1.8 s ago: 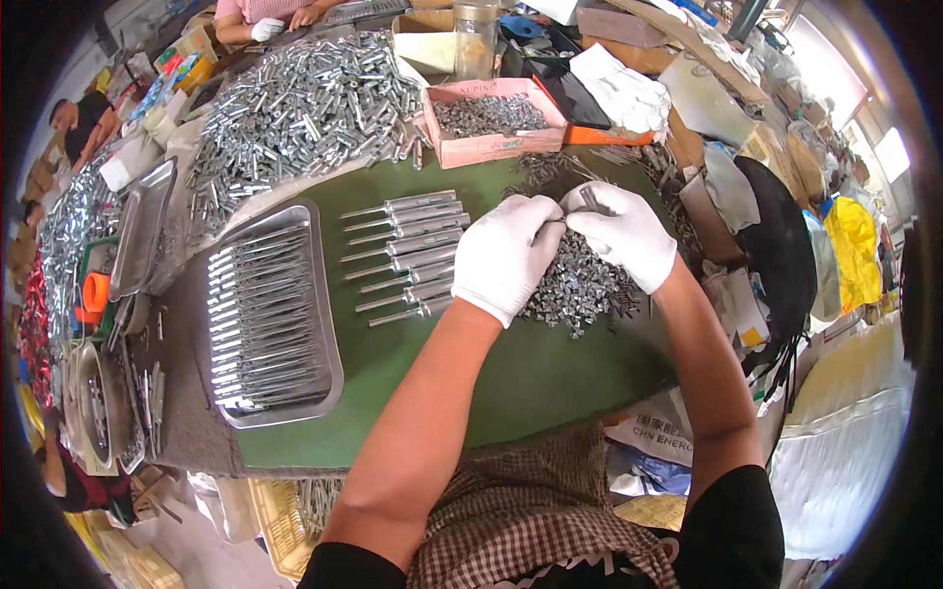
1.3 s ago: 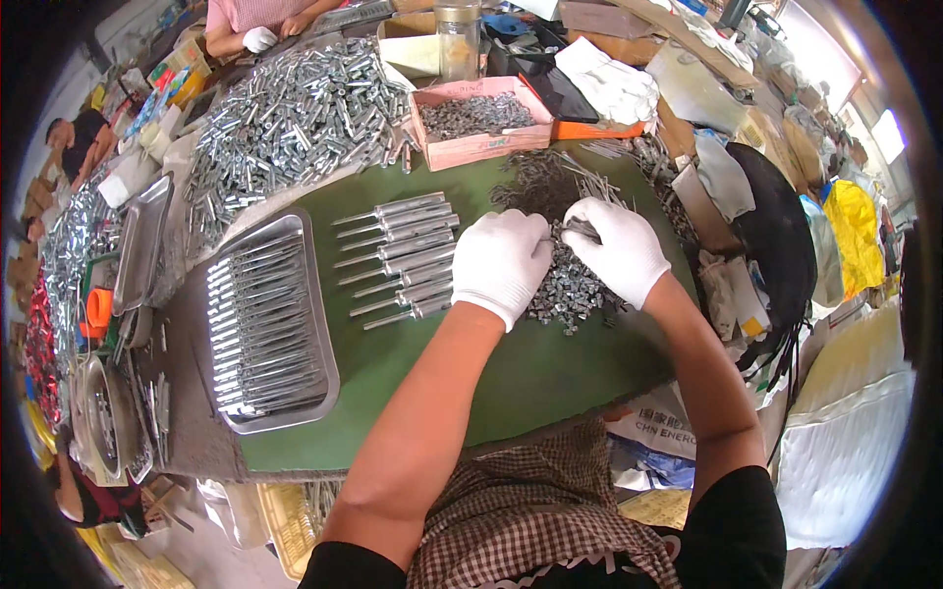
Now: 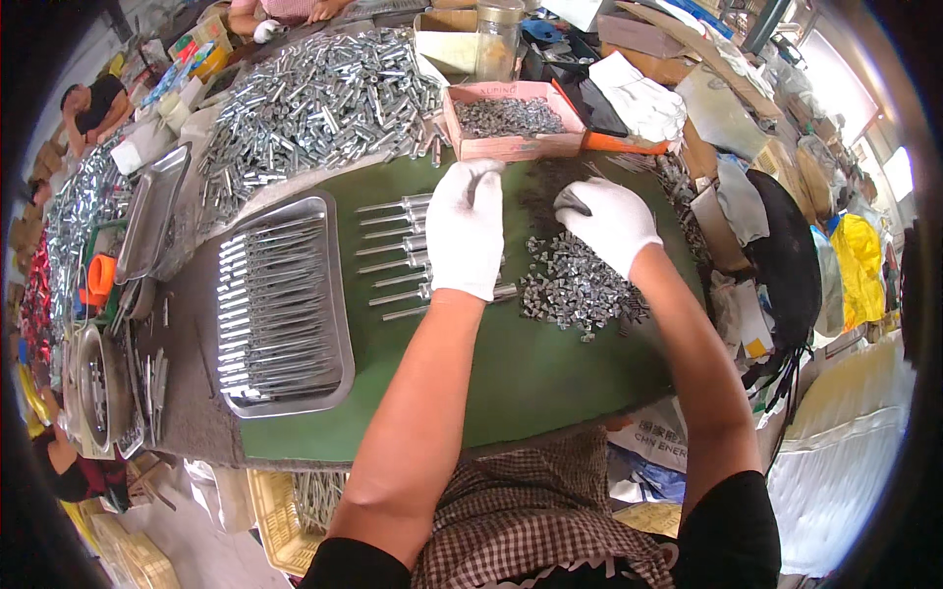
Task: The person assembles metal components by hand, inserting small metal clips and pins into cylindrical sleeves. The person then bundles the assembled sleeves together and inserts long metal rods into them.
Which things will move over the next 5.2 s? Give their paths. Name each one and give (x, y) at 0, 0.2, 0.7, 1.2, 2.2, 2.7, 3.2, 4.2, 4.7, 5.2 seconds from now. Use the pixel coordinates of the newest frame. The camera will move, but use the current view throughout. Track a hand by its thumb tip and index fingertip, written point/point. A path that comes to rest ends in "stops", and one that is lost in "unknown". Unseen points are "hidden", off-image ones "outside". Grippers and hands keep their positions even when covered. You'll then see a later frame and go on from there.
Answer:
bunch of thin metal pins with springs: (575, 203) (561, 201) (592, 201) (602, 241) (642, 272) (621, 330) (639, 303) (605, 196) (602, 205) (626, 246)
left hand: (493, 175)/(501, 166) (505, 182)/(513, 176) (566, 227)/(562, 214) (557, 226)/(544, 225) (596, 272)/(608, 253) (600, 316)/(595, 311) (582, 306)/(578, 294) (543, 206)/(537, 203) (567, 229)/(565, 218) (588, 254)/(586, 245)
right hand: (562, 212)/(566, 203) (554, 217)/(566, 211) (582, 220)/(579, 224) (594, 251)/(602, 246) (615, 278)/(625, 277) (605, 332)/(616, 328) (620, 302)/(631, 296) (588, 212)/(591, 204) (583, 228)/(576, 217) (602, 259)/(605, 253)

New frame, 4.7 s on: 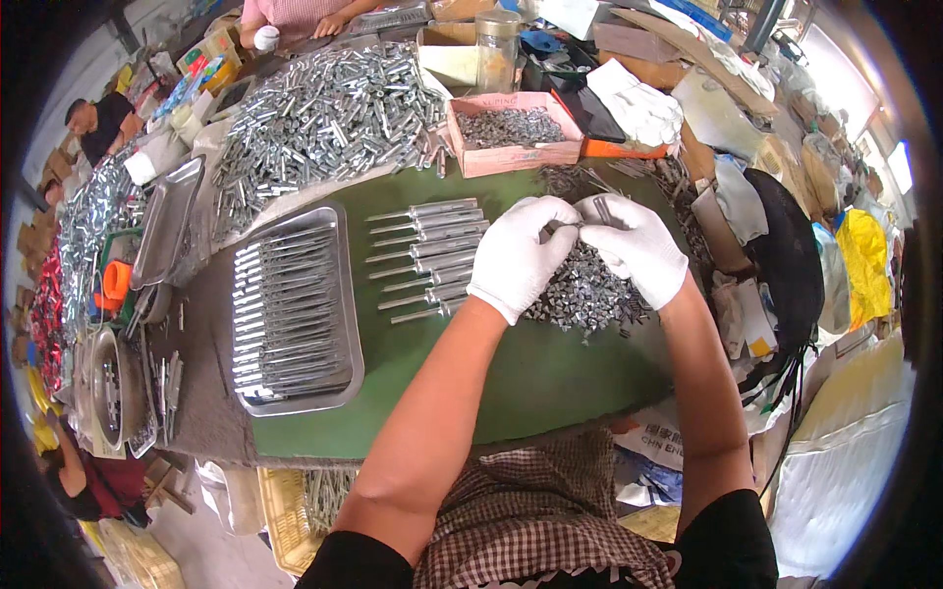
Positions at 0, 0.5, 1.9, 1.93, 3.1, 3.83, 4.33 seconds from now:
bunch of thin metal pins with springs: (603, 211) (626, 249) (625, 283) (625, 283) (647, 292) (612, 296) (616, 296)
left hand: (570, 234)/(568, 224) (589, 257)/(587, 249) (538, 269)/(531, 263) (537, 266)/(531, 260) (618, 294)/(629, 277) (537, 350)/(537, 334) (553, 353)/(556, 336)
right hand: (585, 233)/(578, 222) (603, 262)/(607, 257) (607, 285)/(610, 280) (608, 285)/(611, 280) (624, 301)/(626, 300) (602, 297)/(600, 291) (599, 306)/(602, 300)

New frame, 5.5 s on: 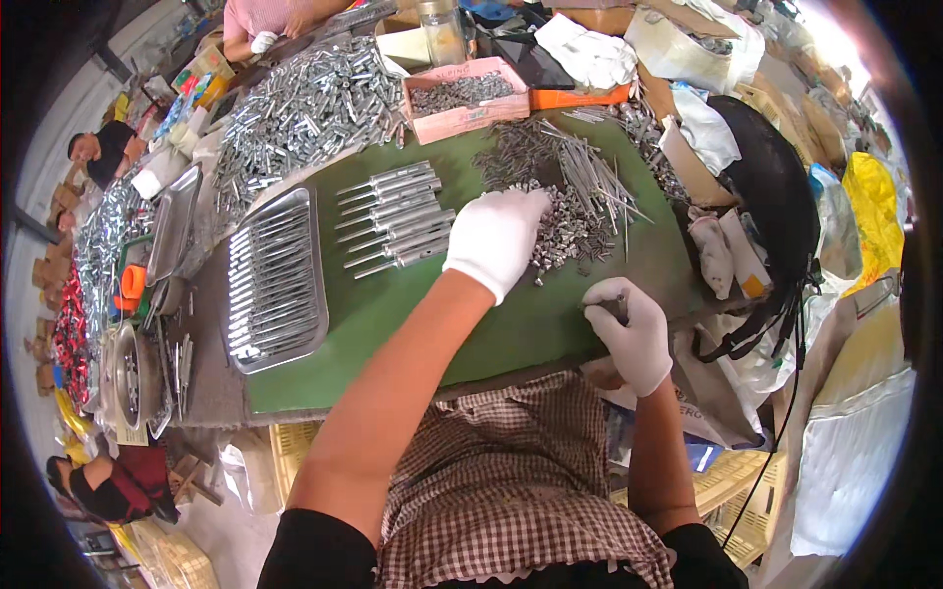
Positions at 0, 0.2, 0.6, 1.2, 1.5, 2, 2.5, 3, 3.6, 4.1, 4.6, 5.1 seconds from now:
metal sleeve with long rod: (411, 258) (411, 258) (411, 258) (411, 258) (411, 258) (411, 258) (411, 258) (411, 258) (411, 258) (411, 258) (436, 254) (442, 307)
bunch of thin metal pins with springs: (619, 308) (613, 310) (590, 333) (590, 336) (598, 327) (585, 324) (581, 331) (584, 324) (618, 290) (576, 332) (600, 293) (588, 327)
left hand: (532, 222)/(537, 212) (552, 310)/(556, 290) (542, 330)/(540, 325) (537, 323)/(538, 318) (529, 321)/(533, 316) (520, 330)/(521, 321) (522, 331)/(517, 324) (513, 330)/(509, 323) (534, 333)/(534, 325) (542, 327)/(543, 310) (438, 265)/(427, 249) (461, 322)/(459, 302)
right hand: (592, 312)/(591, 304) (582, 315)/(583, 300) (564, 333)/(565, 318) (556, 331)/(554, 325) (557, 324)/(555, 323) (544, 326)/(540, 329) (546, 334)/(545, 324) (535, 332)/(531, 316) (596, 283)/(595, 266) (567, 327)/(566, 321) (589, 288)/(588, 275) (579, 329)/(568, 307)

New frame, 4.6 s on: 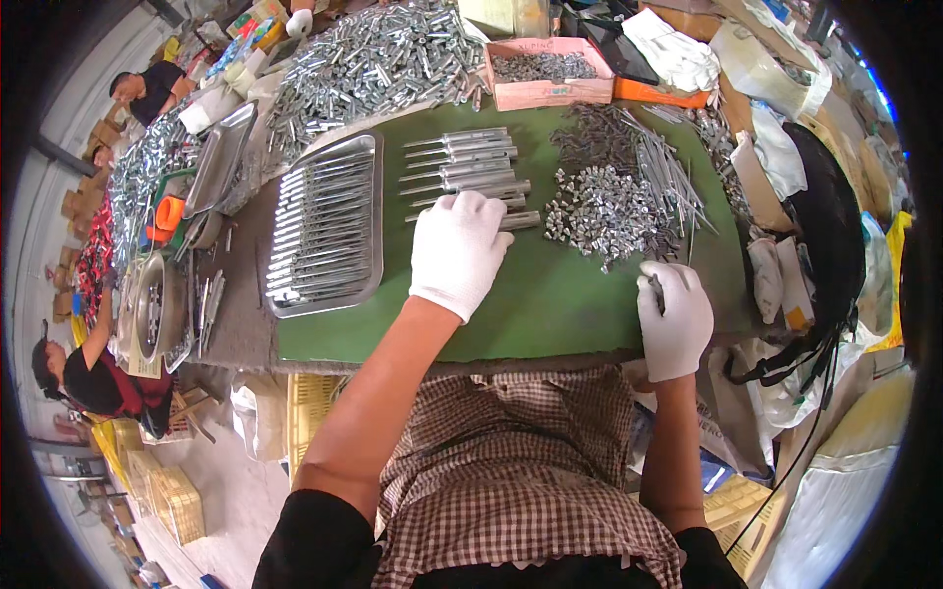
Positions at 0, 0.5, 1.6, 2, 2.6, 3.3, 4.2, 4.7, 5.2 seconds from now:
metal sleeve with long rod: (504, 222) (505, 278) (540, 326) (534, 327) (533, 328) (536, 336) (529, 333) (524, 335) hidden
bunch of thin metal pins with springs: (656, 292) (643, 324) (631, 320) (635, 276) (617, 317) (608, 329) (639, 289) (646, 280) (625, 305)
left hand: (500, 235)/(491, 217) (516, 297)/(518, 276) (542, 333)/(566, 312) (549, 328)/(557, 318) (550, 333)/(558, 320) (551, 335)/(559, 320) (542, 342)/(568, 311) (536, 337)/(534, 308) (481, 275)/(480, 243)
right hand: (646, 285)/(648, 271) (635, 325)/(626, 300) (605, 326)/(602, 313) (627, 279)/(633, 265) (600, 311)/(601, 301) (596, 326)/(596, 316) (658, 264)/(629, 300) (669, 263)/(630, 287) (641, 268)/(605, 260)

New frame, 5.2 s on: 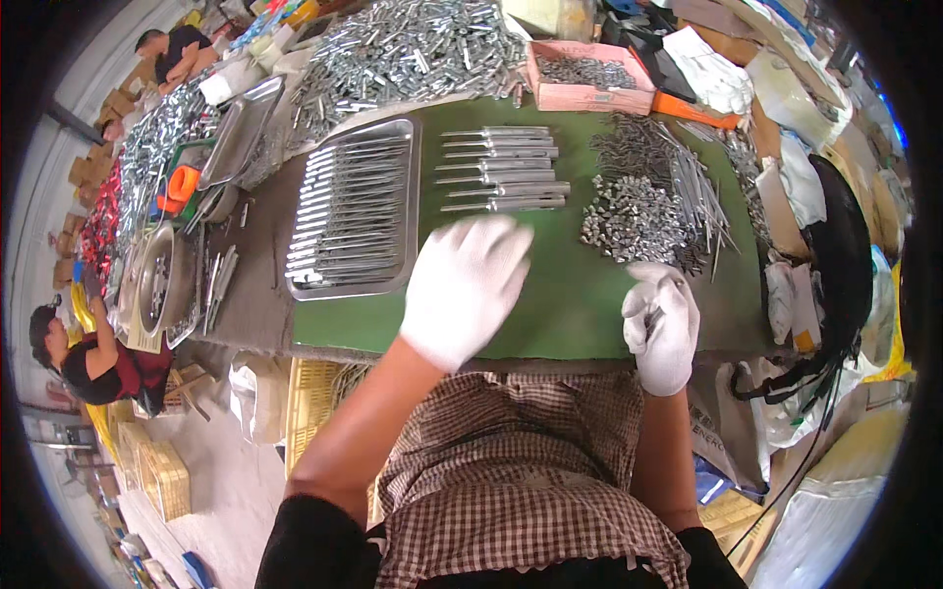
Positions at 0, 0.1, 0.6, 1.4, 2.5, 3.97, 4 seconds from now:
metal sleeve with long rod: (502, 205) (515, 203) (547, 304) (552, 329) (555, 336) (563, 344) (563, 344)
bunch of thin metal pins with springs: (653, 314) (648, 321) (636, 304) (644, 328) (656, 329) (681, 288) (679, 287)
left hand: (515, 272)/(517, 240) (532, 223)/(528, 199) (546, 317)/(567, 293) (559, 335)/(586, 319) (581, 338)/(589, 325) (586, 347)/(596, 334) (586, 347)/(596, 334)
right hand: (672, 279)/(637, 269) (662, 286)/(632, 276) (628, 297)/(600, 291) (621, 328)/(621, 316) (639, 322)/(644, 312) (667, 285)/(669, 275) (666, 284)/(667, 273)

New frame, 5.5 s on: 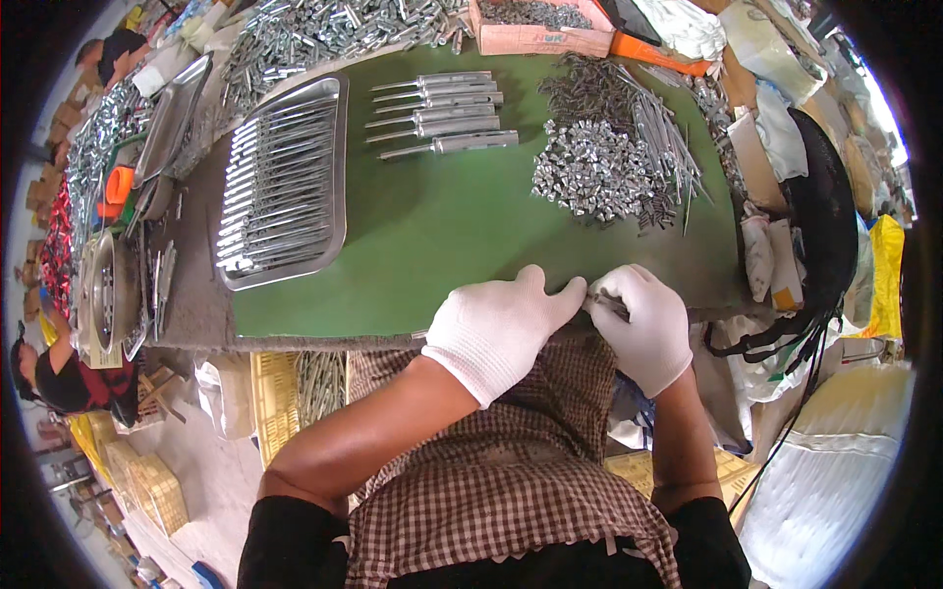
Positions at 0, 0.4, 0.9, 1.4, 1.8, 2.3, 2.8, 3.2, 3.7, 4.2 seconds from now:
metal sleeve with long rod: (448, 144) (448, 144) (448, 144) (448, 144) (462, 151) (494, 282) (501, 297) (509, 307) stops
bunch of thin metal pins with springs: (611, 305) (659, 264) (659, 282) (628, 280) (620, 301) (602, 270) (608, 285) (627, 232) (593, 291) (635, 218)
left hand: (538, 313)/(567, 283) (539, 315)/(567, 286) (567, 295)/(562, 282) (375, 357)/(366, 318) (483, 156)/(477, 143) (518, 303)/(527, 265) (521, 304)/(550, 283) (532, 302)/(543, 292) stops
right hand: (594, 308)/(603, 296) (693, 236)/(651, 273) (686, 252)/(644, 294) (662, 241)/(618, 215) (635, 268)/(594, 257) (587, 264)/(559, 261) (587, 287)/(583, 292) (624, 234)/(625, 223) (576, 291)/(583, 280) (628, 222)/(636, 214)

